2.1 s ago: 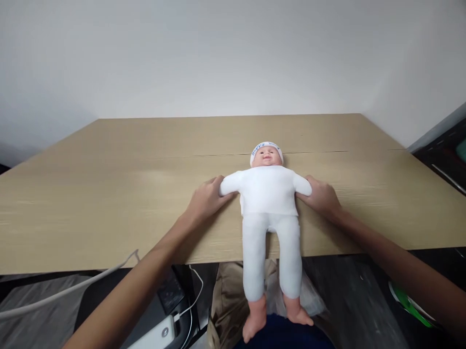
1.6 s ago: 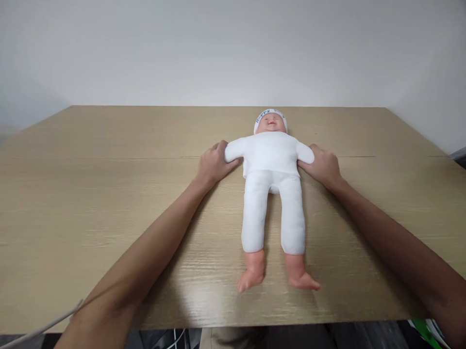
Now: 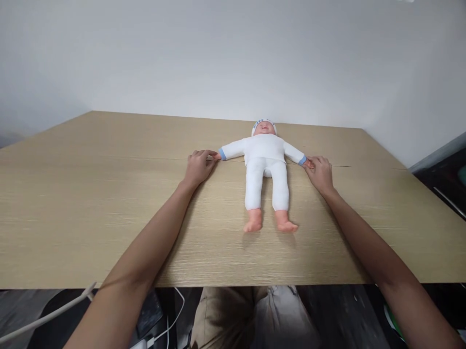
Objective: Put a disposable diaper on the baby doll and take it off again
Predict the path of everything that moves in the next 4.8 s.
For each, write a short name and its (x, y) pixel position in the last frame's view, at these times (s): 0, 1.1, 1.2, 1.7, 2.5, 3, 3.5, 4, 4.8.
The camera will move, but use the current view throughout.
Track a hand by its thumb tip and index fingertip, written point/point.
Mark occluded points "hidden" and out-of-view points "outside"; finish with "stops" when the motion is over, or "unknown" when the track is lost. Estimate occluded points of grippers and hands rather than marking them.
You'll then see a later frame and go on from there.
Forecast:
left hand: (217, 159)/(216, 157) outside outside outside outside outside outside/(259, 344) outside/(260, 344) outside/(260, 334)
right hand: (305, 165)/(305, 160) outside (313, 348)/outside (285, 328)/(277, 328) (279, 305)/(271, 294) (281, 305)/(273, 293) (281, 300)/(273, 290) (282, 300)/(278, 288) (283, 293)/(280, 281)

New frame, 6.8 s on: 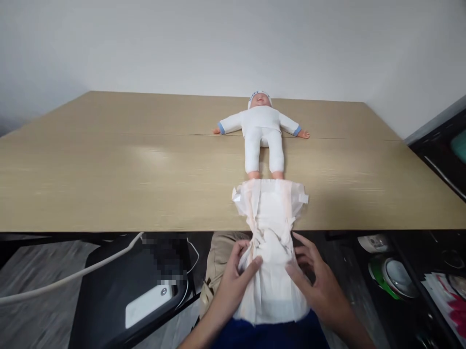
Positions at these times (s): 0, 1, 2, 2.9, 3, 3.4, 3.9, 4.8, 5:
baby doll in white outfit: (261, 123) (261, 123) (258, 122) (251, 111) (252, 111) (256, 120) (255, 124) (252, 127) (252, 127)
white disposable diaper: (270, 248) (262, 221) (264, 211) (252, 159) (251, 155) (253, 152) (253, 152) (253, 154) (252, 156)
left hand: (262, 253)/(255, 250) (235, 188)/(245, 175) (280, 154)/(285, 143) (273, 126)/(274, 110) (271, 131)/(273, 116) (269, 154)/(276, 148) (228, 167)/(242, 164) (241, 170)/(245, 169) (237, 176)/(244, 175)
right hand: (288, 262)/(292, 236) (248, 226)/(248, 201) (250, 194)/(250, 176) unknown

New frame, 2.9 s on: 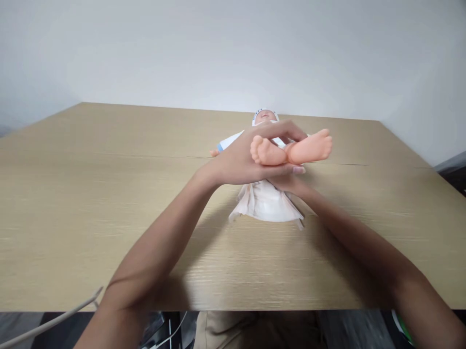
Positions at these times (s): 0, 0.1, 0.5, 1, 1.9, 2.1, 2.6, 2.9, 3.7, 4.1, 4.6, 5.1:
baby doll in white outfit: (267, 142) (269, 142) (271, 152) (269, 153) (266, 166) stops
white disposable diaper: (268, 208) (266, 200) (280, 226) (280, 226) (274, 213) (276, 224) (285, 217) (274, 174) (269, 179) (270, 183) (273, 192) (269, 193)
left hand: (304, 173)/(305, 150) (301, 180)/(303, 158) (293, 205)/(301, 195) (233, 207)/(251, 204) (249, 210)/(254, 206) (245, 219)/(253, 217) (255, 179)/(255, 186) (258, 147)/(251, 154) (261, 154)/(254, 167) (263, 154)/(248, 167) (299, 173)/(291, 168) (293, 185)/(288, 169)

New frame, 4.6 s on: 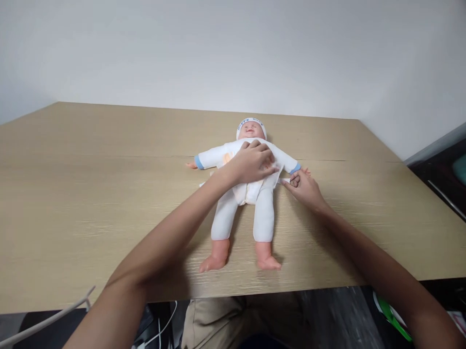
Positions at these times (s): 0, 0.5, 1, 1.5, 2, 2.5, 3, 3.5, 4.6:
left hand: (278, 168)/(272, 165) (275, 180)/(271, 165) (274, 179)/(269, 164) (270, 177)/(273, 155) (240, 169)/(240, 153) (215, 179)/(208, 180) (211, 176)/(205, 186) (216, 157)/(208, 172) (231, 160)/(229, 159)
right hand: (282, 182)/(291, 182) (284, 172)/(292, 179) (264, 160)/(273, 166) (270, 183)/(260, 164) (277, 181)/(264, 162) (237, 159)/(234, 147) (227, 165)/(222, 170) (225, 164)/(225, 172) (237, 159)/(241, 157)

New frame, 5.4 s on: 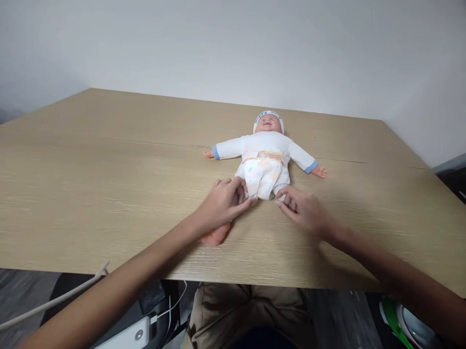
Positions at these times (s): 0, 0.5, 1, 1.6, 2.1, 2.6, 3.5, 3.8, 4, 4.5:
left hand: (257, 199)/(243, 199) (256, 195)/(248, 198) (256, 194)/(244, 192) (256, 193)/(252, 189) (258, 193)/(259, 187) (259, 193)/(259, 187) (254, 183)/(256, 183) (253, 185)/(250, 186) (248, 191)/(241, 179) (237, 158)/(231, 143)
right hand: (276, 206)/(276, 204) (267, 202)/(266, 195) (269, 197)/(278, 187) (276, 196)/(283, 192) (275, 197)/(283, 192) (272, 198)/(273, 199) (270, 194)/(278, 201) (273, 199)/(277, 196) (278, 206)/(279, 194) (295, 162)/(299, 149)

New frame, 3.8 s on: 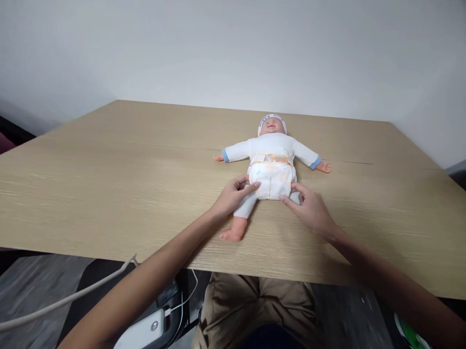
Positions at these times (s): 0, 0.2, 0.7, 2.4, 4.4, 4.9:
baby doll in white outfit: (272, 158) (272, 158) (273, 158) outside (290, 331) (290, 331)
white disposable diaper: (272, 177) (273, 177) (274, 177) outside outside outside
left hand: (263, 184)/(260, 185) (258, 189)/(251, 178) (246, 160)/(241, 146) outside outside outside
right hand: (281, 197)/(285, 195) (286, 204)/(287, 193) (302, 163)/(306, 151) (314, 316)/(305, 301) outside/(243, 347) unknown

